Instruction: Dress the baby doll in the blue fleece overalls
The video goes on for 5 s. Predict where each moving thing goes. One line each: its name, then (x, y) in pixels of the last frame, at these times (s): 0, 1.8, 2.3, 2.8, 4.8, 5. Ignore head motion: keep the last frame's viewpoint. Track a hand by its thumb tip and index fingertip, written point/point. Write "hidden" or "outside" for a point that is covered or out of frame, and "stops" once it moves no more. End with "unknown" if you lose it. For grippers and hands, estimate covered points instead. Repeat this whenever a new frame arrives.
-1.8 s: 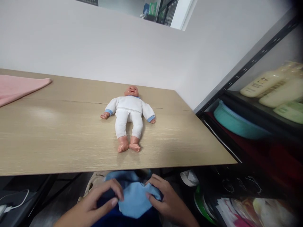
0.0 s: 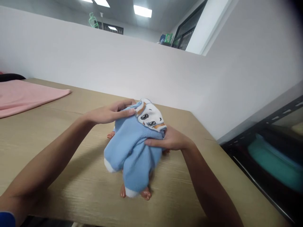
blue fleece overalls: (136, 144) (137, 140) (141, 148) (147, 156) (139, 198) (137, 187)
left hand: (137, 116)/(137, 116) (127, 124)/(133, 120) (108, 158)/(122, 146) (132, 149)/(129, 148) (120, 181)/(120, 161) (119, 172)/(123, 158)
right hand: (145, 143)/(139, 131) (147, 147)/(137, 128) (154, 161)/(136, 141) (159, 175)/(148, 161) (132, 188)/(128, 176) (137, 177)/(133, 166)

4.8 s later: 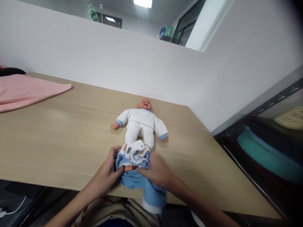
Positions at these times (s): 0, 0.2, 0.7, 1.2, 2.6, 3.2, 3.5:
blue fleece overalls: (141, 175) (139, 167) (140, 151) (145, 153) (148, 153) (147, 150) (146, 152)
left hand: (125, 163)/(124, 148) (124, 156)/(127, 146) (127, 147)/(128, 143) (141, 130)/(140, 127) (150, 148)/(151, 146) (137, 153)/(146, 147) (148, 148)/(147, 146)
right hand: (136, 167)/(132, 158) (139, 160)/(136, 151) (142, 149)/(141, 134) (156, 140)/(152, 137) unknown

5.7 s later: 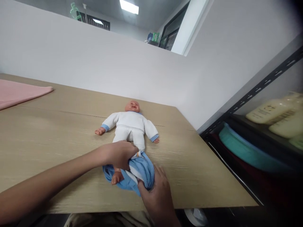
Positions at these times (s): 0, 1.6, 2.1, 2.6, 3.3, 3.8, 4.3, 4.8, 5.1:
blue fleece overalls: (134, 172) (134, 173) (132, 168) (132, 165) (133, 162) (132, 155) (133, 153) stops
left hand: (128, 170)/(132, 162) (134, 169)/(141, 153) (135, 162)/(141, 150) unknown
right hand: (140, 179)/(142, 168) (145, 176)/(152, 160) (144, 168)/(151, 156) (147, 167)/(150, 155) (153, 158)/(150, 151) (145, 137)/(144, 138) (145, 145)/(147, 150) (146, 136)/(143, 138) (144, 140)/(144, 142)

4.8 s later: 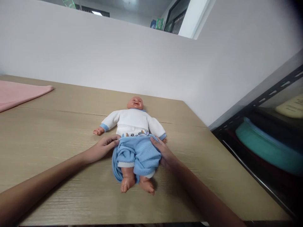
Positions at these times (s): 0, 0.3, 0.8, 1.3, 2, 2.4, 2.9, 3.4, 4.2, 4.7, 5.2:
blue fleece overalls: (136, 153) (136, 154) (134, 154) (134, 152) (133, 148) (129, 146) (129, 144) (129, 146) (129, 145) (132, 140) (136, 144)
baby doll in white clothes: (134, 130) (134, 130) (132, 131) (133, 134) (133, 134) (131, 136) (132, 135) (131, 136) (131, 136) (132, 133) (135, 135)
left hand: (122, 141)/(122, 147) (124, 148)/(122, 148) (120, 140)/(118, 139) (119, 134)/(118, 133) (118, 134)/(118, 133) (117, 127)/(120, 126) (122, 118)/(120, 121) (118, 122)/(118, 124) (117, 128)/(119, 127) (117, 122)/(119, 119) (114, 119)/(116, 123)
right hand: (150, 136)/(146, 138) (147, 141)/(148, 142) (148, 142)/(147, 142) (148, 140)/(149, 140) (148, 132)/(148, 135) (147, 129)/(146, 131) (141, 124)/(142, 126) (149, 130)/(148, 131) unknown

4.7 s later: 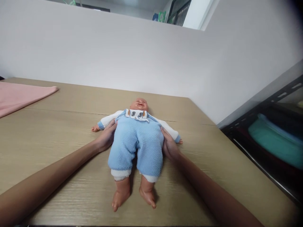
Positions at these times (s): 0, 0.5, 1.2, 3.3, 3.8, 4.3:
blue fleece overalls: (137, 140) (142, 144) (140, 144) (136, 146) (140, 147) (140, 146)
left hand: (122, 122)/(123, 118) (119, 119)/(121, 123) (121, 121)/(122, 123) (121, 112)/(118, 115) unknown
right hand: (160, 125)/(152, 124) (161, 126)/(160, 130) (131, 110)/(130, 108) (128, 116)/(129, 119) (134, 110)/(132, 112) (135, 110)/(133, 111)

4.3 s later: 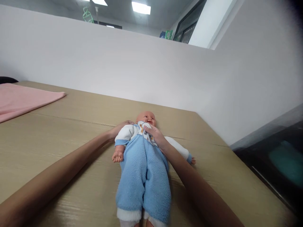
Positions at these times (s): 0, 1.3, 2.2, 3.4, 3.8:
left hand: (137, 125)/(134, 128) (125, 138)/(124, 129) (169, 142)/(167, 141) (162, 135)/(159, 136) (159, 133)/(159, 133)
right hand: (141, 125)/(139, 125) (157, 131)/(158, 132) (178, 142)/(183, 137) (170, 140)/(169, 142) (166, 136)/(163, 138)

